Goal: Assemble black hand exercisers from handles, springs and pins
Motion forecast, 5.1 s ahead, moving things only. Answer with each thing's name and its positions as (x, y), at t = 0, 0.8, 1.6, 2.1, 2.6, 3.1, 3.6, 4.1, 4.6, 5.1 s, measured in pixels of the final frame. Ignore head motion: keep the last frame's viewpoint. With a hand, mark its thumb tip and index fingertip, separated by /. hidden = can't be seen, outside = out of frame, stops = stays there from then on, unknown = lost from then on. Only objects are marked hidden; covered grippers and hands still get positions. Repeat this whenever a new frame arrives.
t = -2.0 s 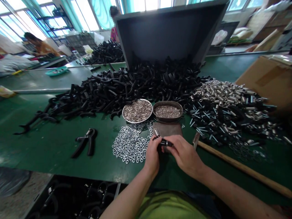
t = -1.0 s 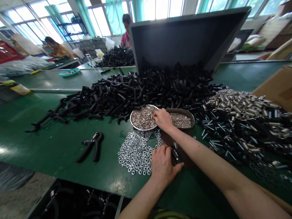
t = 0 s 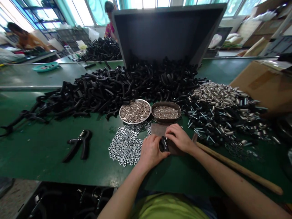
black straight handle with spring and knob: (164, 145) (165, 145) (156, 142) (162, 143) (167, 137) (167, 146) (167, 145) (167, 146) (173, 143) (179, 155)
hammer with wooden handle: (230, 164) (230, 164) (230, 164) (230, 164) (230, 164) (237, 163) (210, 151) (204, 156) (224, 160) (224, 160)
left hand: (168, 153)/(162, 141) (169, 153)/(166, 138) (150, 130)/(156, 135) (155, 131)/(161, 135) (168, 140)/(167, 133) (170, 155)/(166, 139) (171, 155)/(166, 140) (171, 155)/(166, 140) (181, 154)/(170, 139) (118, 103)/(118, 97)
right hand: (166, 134)/(167, 136) (169, 117)/(168, 118) (173, 125)/(172, 124) (169, 136)/(170, 137) (171, 136)/(168, 133) (196, 146)/(194, 140) (201, 146)/(192, 138) (194, 147)/(186, 140) (187, 147)/(184, 135) (177, 143)/(175, 143)

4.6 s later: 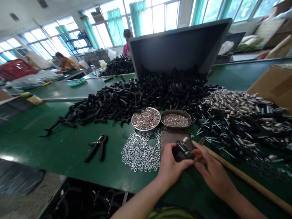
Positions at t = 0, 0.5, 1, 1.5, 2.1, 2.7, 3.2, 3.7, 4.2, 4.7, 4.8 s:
black straight handle with spring and knob: (182, 152) (190, 165) (191, 168) (189, 171) (181, 167) (182, 176) (180, 168) (175, 159) stops
black hooked handle: hidden (125, 106) (123, 114) (171, 155) (170, 156) (168, 163) (171, 151) (162, 153) stops
left hand: (191, 163)/(180, 148) (130, 111)/(131, 107) (122, 118)/(124, 117) (189, 166)/(177, 151) (184, 162)/(170, 139) (181, 171)/(169, 145) (181, 162)/(174, 140) (147, 123)/(147, 124) (147, 120)/(147, 121) (167, 147)/(167, 149) (168, 146)/(168, 148)
right hand: (197, 157)/(193, 144) (187, 152)/(185, 152) (187, 152)/(185, 153) (189, 153)/(185, 155) (188, 153)/(182, 153) (174, 156)/(175, 159) (174, 148)/(177, 152) (151, 120)/(151, 121) (156, 114)/(154, 114) (173, 135)/(169, 135) (171, 136)/(168, 134)

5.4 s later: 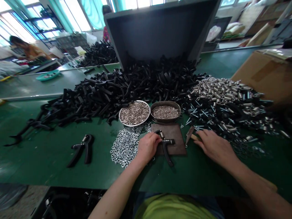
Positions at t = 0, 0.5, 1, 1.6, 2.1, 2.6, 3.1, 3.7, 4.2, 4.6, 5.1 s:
black straight handle with spring and knob: (166, 150) (167, 151) (167, 149) (158, 144) (164, 139) (163, 146) (163, 146) (163, 146) (163, 146) (166, 139) (162, 140)
hammer with wooden handle: (224, 157) (207, 142) (203, 160) (237, 163) (202, 139) (202, 139) (202, 139) (202, 139) (218, 151) (232, 162) (216, 145)
black hooked handle: (154, 146) (155, 138) (155, 139) (169, 150) (174, 149) stops
left hand: (160, 139)/(160, 140) (162, 143)/(159, 144) (155, 149)/(160, 139) (170, 151)/(167, 142) (165, 136)/(165, 131) (165, 117)/(165, 116) (164, 113)/(164, 114) (169, 139)/(168, 138) (170, 141)/(170, 140) (168, 144)/(171, 140) (162, 150)/(169, 140)
right hand: (190, 138)/(190, 135) (195, 136)/(188, 127) (196, 146)/(190, 141) (195, 137)/(192, 134) (165, 115)/(166, 113) (175, 107)/(171, 108) (173, 130)/(173, 130) (172, 130)/(171, 131) (172, 130)/(171, 131) (200, 147)/(198, 142) (206, 142)/(200, 125)

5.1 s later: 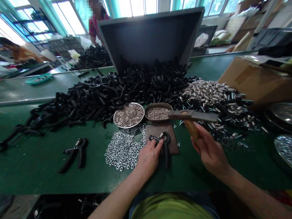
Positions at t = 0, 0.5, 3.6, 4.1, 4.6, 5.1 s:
black straight handle with spring and knob: (154, 139) (153, 140) (68, 158) stops
hammer with wooden handle: (200, 141) (191, 148) (216, 155) stops
black hooked handle: (167, 150) (166, 151) (82, 154) stops
black straight handle: hidden hidden hidden hidden (133, 88) (156, 143)
left hand: (155, 149)/(162, 140) (156, 149)/(161, 141) (139, 92)/(139, 89) (145, 99)/(143, 96) (139, 89)/(135, 83) (156, 148)/(150, 149)
right hand: (193, 139)/(188, 124) (183, 142)/(175, 133) unknown

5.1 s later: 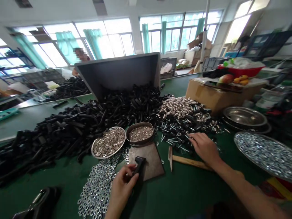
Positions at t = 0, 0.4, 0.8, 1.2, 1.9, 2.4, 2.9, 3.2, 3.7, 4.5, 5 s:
black straight handle: (137, 168) (133, 165) (95, 181) (115, 199) (108, 198) (112, 209) (115, 202) (117, 199) (133, 199) (147, 198) (144, 195)
silver coil spring: hidden (191, 132) (185, 133) (181, 139) (147, 181) (141, 193) (141, 181) (140, 182) (145, 174) (151, 176) (144, 175)
left hand: (137, 174)/(130, 178) (135, 170)/(132, 159) (110, 174)/(109, 174) (118, 195)/(119, 195) (117, 182)/(115, 183) (130, 195)/(127, 188) (134, 193)/(133, 189) (135, 191)/(136, 187) (142, 187)/(141, 189) (158, 195)/(155, 196) unknown
right hand: (190, 139)/(188, 137) (185, 135)/(186, 132) (178, 135)/(183, 135) (177, 136)/(179, 140) (143, 183)/(145, 182) (134, 199)/(137, 192) (137, 184)/(139, 181) (135, 187)/(137, 183) (141, 179)/(141, 173) (150, 159)/(149, 161) unknown

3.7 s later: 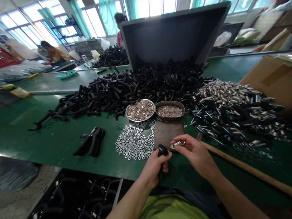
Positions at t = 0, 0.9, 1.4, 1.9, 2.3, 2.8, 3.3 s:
black straight handle: (162, 158) (175, 163) (172, 159) (170, 156) (168, 151) (162, 155) (166, 154)
silver coil spring: (178, 144) (179, 149) (174, 145) (168, 141) (173, 141) (160, 138) (158, 138)
left hand: (173, 153)/(169, 155) (188, 165)/(181, 165) unknown
right hand: (174, 146)/(173, 142) (181, 135)/(178, 137) unknown

